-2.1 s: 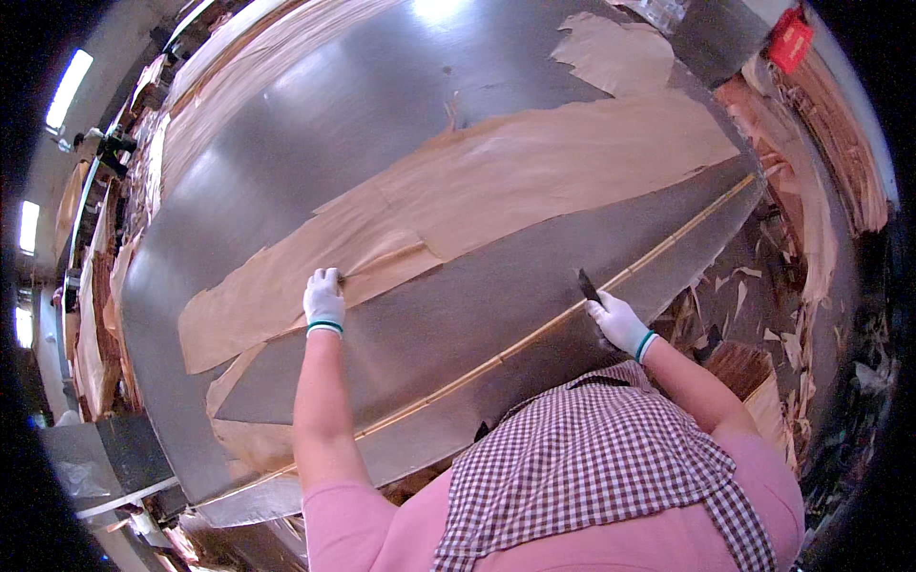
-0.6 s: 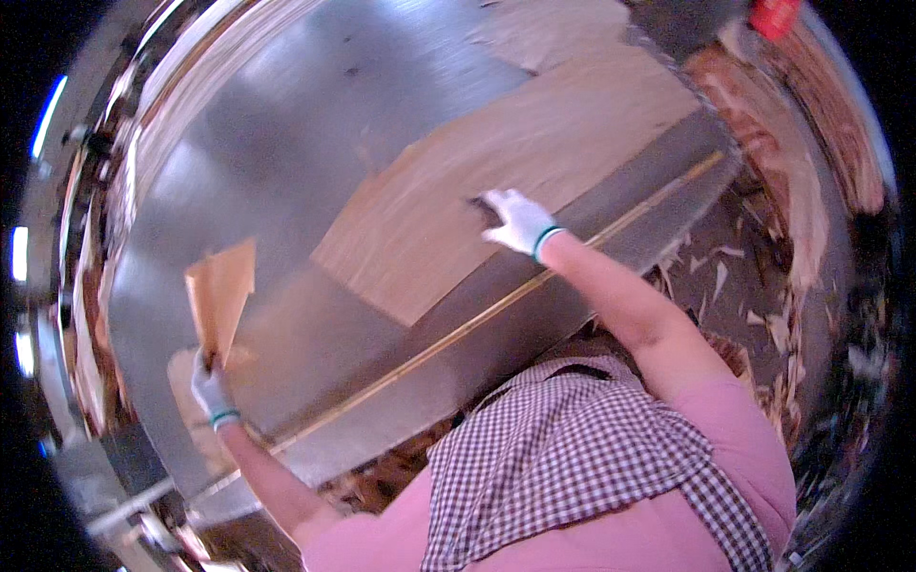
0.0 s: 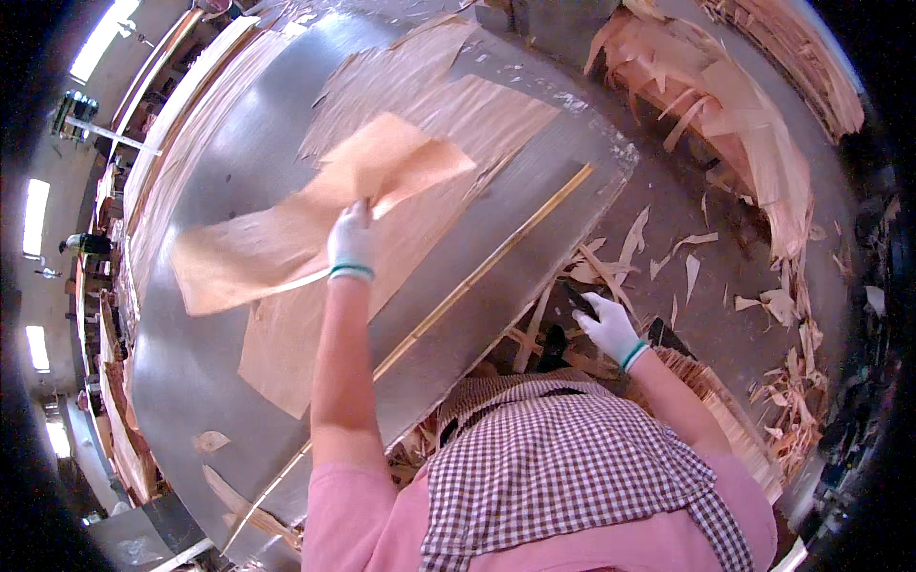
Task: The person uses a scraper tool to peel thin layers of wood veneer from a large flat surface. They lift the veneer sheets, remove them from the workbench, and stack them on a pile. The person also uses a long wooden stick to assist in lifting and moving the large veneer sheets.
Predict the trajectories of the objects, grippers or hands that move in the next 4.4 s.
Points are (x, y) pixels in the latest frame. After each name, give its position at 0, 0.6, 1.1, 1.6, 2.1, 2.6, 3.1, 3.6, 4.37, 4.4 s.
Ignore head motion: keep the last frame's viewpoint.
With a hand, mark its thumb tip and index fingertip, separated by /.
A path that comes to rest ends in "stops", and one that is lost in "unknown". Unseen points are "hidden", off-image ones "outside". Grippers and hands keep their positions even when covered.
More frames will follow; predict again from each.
small dark scraper knife: (580, 302) (641, 244) (665, 170) (673, 74) (655, 55) (591, 20) (763, 62) (750, 136) outside outside
long bamboo stick: (408, 340) (408, 340) (408, 340) (408, 340) (408, 340) hidden hidden hidden (351, 335) (337, 322)
short torn veneer piece: (315, 214) (379, 225) (375, 112) outside (409, 60) outside (734, 21) hidden hidden hidden
long veneer offcut: (398, 243) (329, 330) (295, 302) (375, 118) (386, 231) (486, 87) (680, 54) hidden hidden hidden
ragged veneer scrap: (384, 83) (384, 83) (384, 83) (384, 83) (346, 88) (499, 64) hidden hidden hidden hidden
left hand: (363, 217)/(362, 210) (445, 225)/(436, 199) (342, 170)/(333, 153) (400, 16)/(394, 12) (477, 55)/(446, 38) outside (718, 31)/(719, 16) (616, 80)/(604, 65) (485, 190)/(486, 195) (477, 172)/(479, 176)
right hand: (574, 317)/(576, 302) (639, 259)/(636, 253) (664, 179)/(660, 178) (673, 84)/(667, 85) (658, 64)/(653, 68) (595, 24)/(583, 20) (755, 59)/(753, 60) (744, 121)/(739, 123) (567, 3)/(564, 4) (559, 0)/(556, 1)

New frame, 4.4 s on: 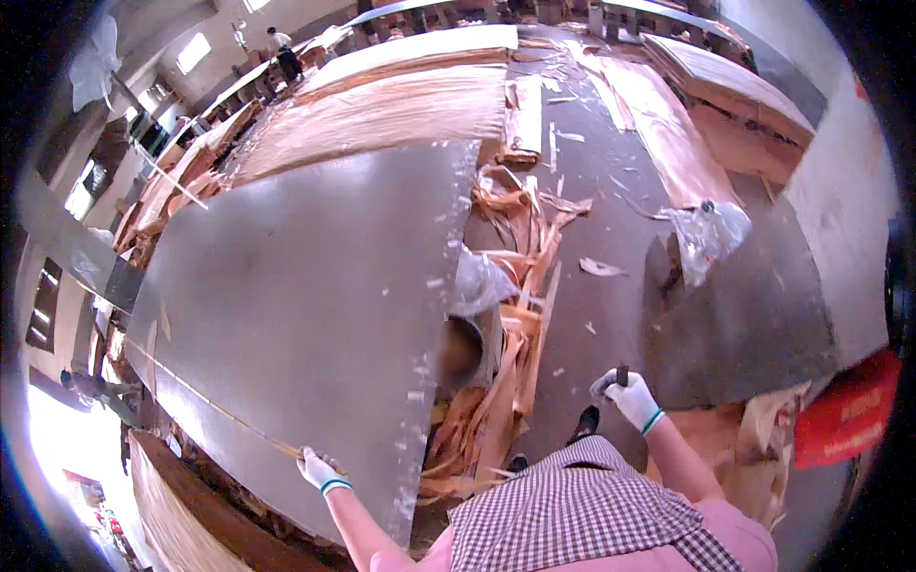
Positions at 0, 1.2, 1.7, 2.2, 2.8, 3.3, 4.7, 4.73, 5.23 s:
small dark scraper knife: (623, 376) (579, 97) (559, 46) (509, 39) hidden hidden hidden hidden hidden
long bamboo stick: (215, 405) (509, 29) (511, 13) (501, 17) (487, 32) (491, 29) (484, 23) (484, 22) (481, 15)
large wide veneer sheet: (379, 114) (379, 114) (379, 114) (379, 114) (379, 114) (463, 60) (450, 58) (449, 57) (443, 35)
left hand: (309, 447)/(311, 449) (564, 91)/(564, 92) (555, 44)/(558, 47) (504, 37)/(506, 39) (530, 69)/(529, 74) (507, 67)/(505, 70) (480, 67)/(480, 70) (479, 66)/(478, 69) (465, 45)/(461, 47)
right hand: (613, 389)/(602, 390) (580, 102)/(573, 101) (572, 66)/(568, 67) (555, 50)/(551, 51) (543, 54)/(545, 58) (539, 45)/(540, 47) (536, 37)/(534, 38) (536, 37)/(535, 37) (543, 35)/(542, 36)

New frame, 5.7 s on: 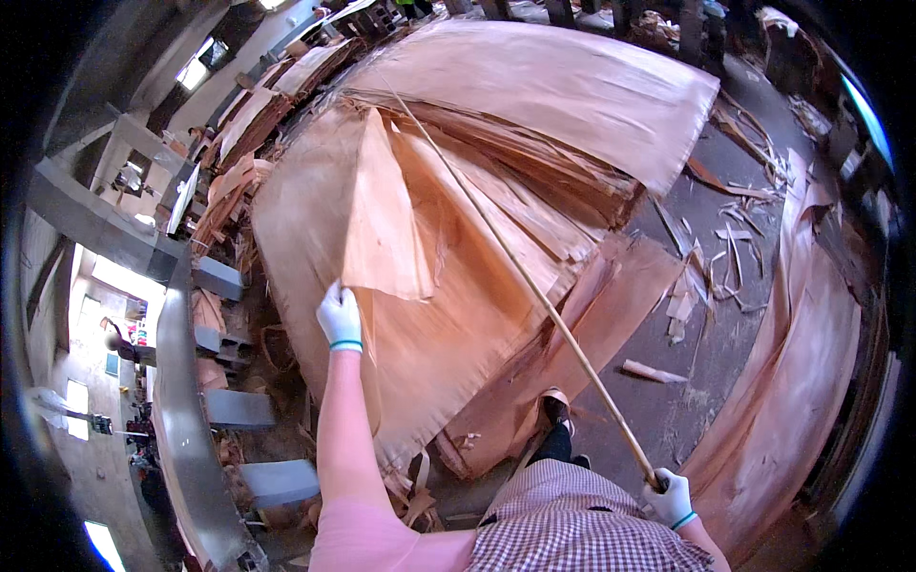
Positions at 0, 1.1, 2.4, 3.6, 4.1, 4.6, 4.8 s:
long bamboo stick: (512, 257) (478, 402) outside outside outside outside outside
large wide veneer sheet: (358, 229) (345, 264) (357, 380) (373, 378) (318, 423) (258, 467) (236, 455)
left hand: (342, 289)/(339, 281) (343, 384)/(341, 367) outside/(466, 566) (415, 549)/(403, 527) outside/(288, 563) outside outside
right hand: (646, 487)/(649, 483) outside outside outside outside outside (334, 571)/outside

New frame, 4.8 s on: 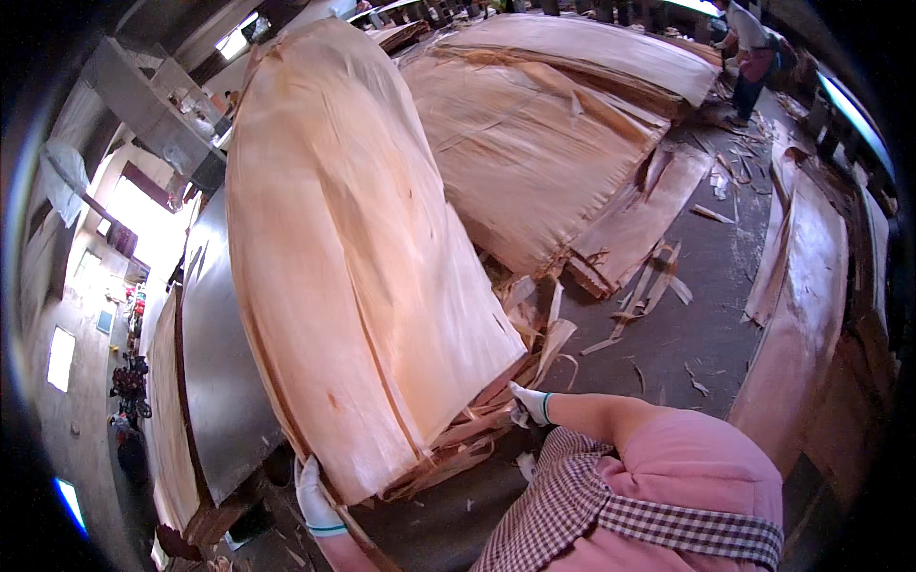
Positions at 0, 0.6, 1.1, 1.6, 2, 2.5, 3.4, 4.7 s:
small dark scraper knife: hidden (386, 351) (352, 417) (323, 387) hidden hidden hidden (255, 444)
long bamboo stick: (343, 515) (229, 459) (221, 475) (229, 485) (211, 487) (203, 485) stops
large wide veneer sheet: (351, 257) (260, 279) (236, 315) (245, 328) (245, 343) (237, 349) (237, 350) (224, 354)
left hand: (313, 463)/(309, 442) (227, 417)/(225, 409) (231, 428)/(224, 420) (238, 446)/(242, 444) (222, 466)/(227, 464) (229, 474)/(234, 474) (233, 467)/(236, 468) (217, 433)/(217, 429)
right hand: (509, 384)/(511, 407) (378, 355)/(367, 359) (347, 420)/(341, 419) (315, 383)/(315, 386) (315, 347)/(317, 353) (360, 304)/(380, 296) (382, 304)/(391, 300) (252, 450)/(255, 446)

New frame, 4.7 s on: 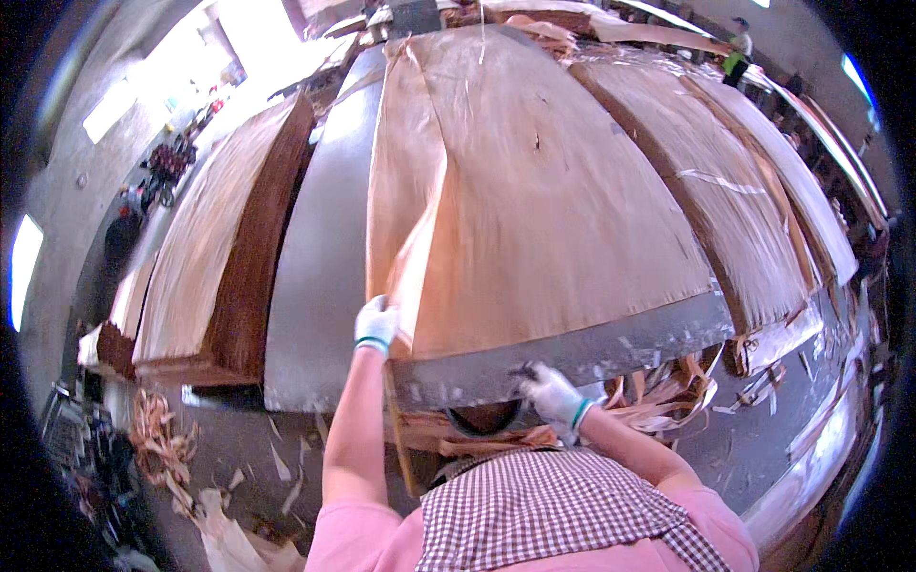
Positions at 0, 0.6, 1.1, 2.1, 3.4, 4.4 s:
small dark scraper knife: (525, 372) (385, 400) (404, 388) (496, 354) (482, 373) (476, 413)
long bamboo stick: (394, 408) (394, 408) (394, 408) (407, 226) (391, 206) (462, 230)
large wide veneer sheet: (515, 207) (449, 217) (470, 206) (449, 221) (426, 228) (498, 220)
left hand: (390, 307)/(384, 298) (277, 349)/(276, 340) (290, 346)/(296, 344) (295, 350)/(293, 349) (268, 379)/(266, 380) unknown
right hand: (518, 381)/(514, 372) (377, 411)/(396, 376) (384, 401)/(405, 378) (500, 368)/(511, 356) (476, 384)/(487, 365) (469, 426)/(474, 410)

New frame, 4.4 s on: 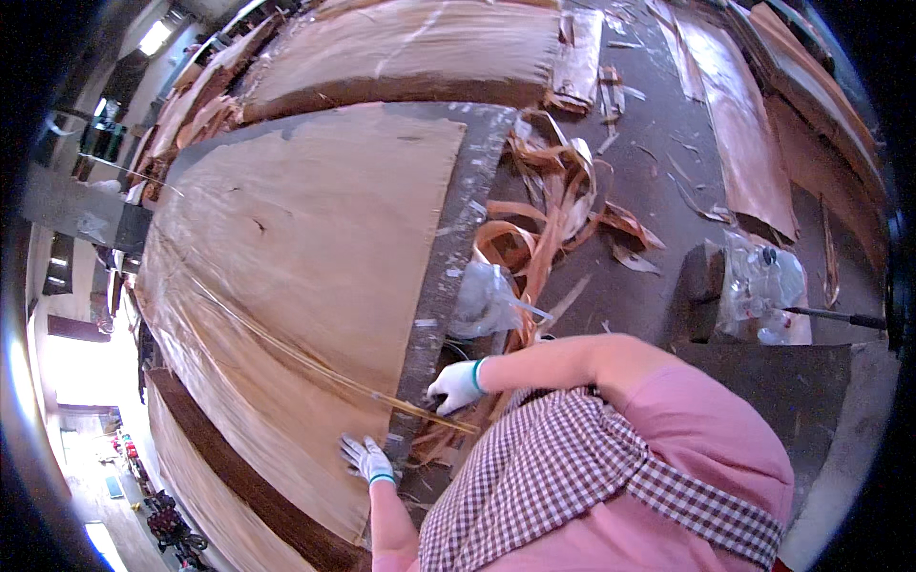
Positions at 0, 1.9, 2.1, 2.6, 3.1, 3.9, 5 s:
small dark scraper knife: (435, 400) (448, 405) (449, 405) hidden hidden (757, 198) (788, 279)
long bamboo stick: (272, 339) (270, 356) (286, 358) hidden hidden hidden hidden
right hand: (441, 414)/(434, 400) (443, 426)/(450, 411) (443, 425)/(451, 402) (637, 362)/(639, 359) (693, 327)/(687, 333) (758, 195)/(753, 200) (788, 278)/(787, 284)

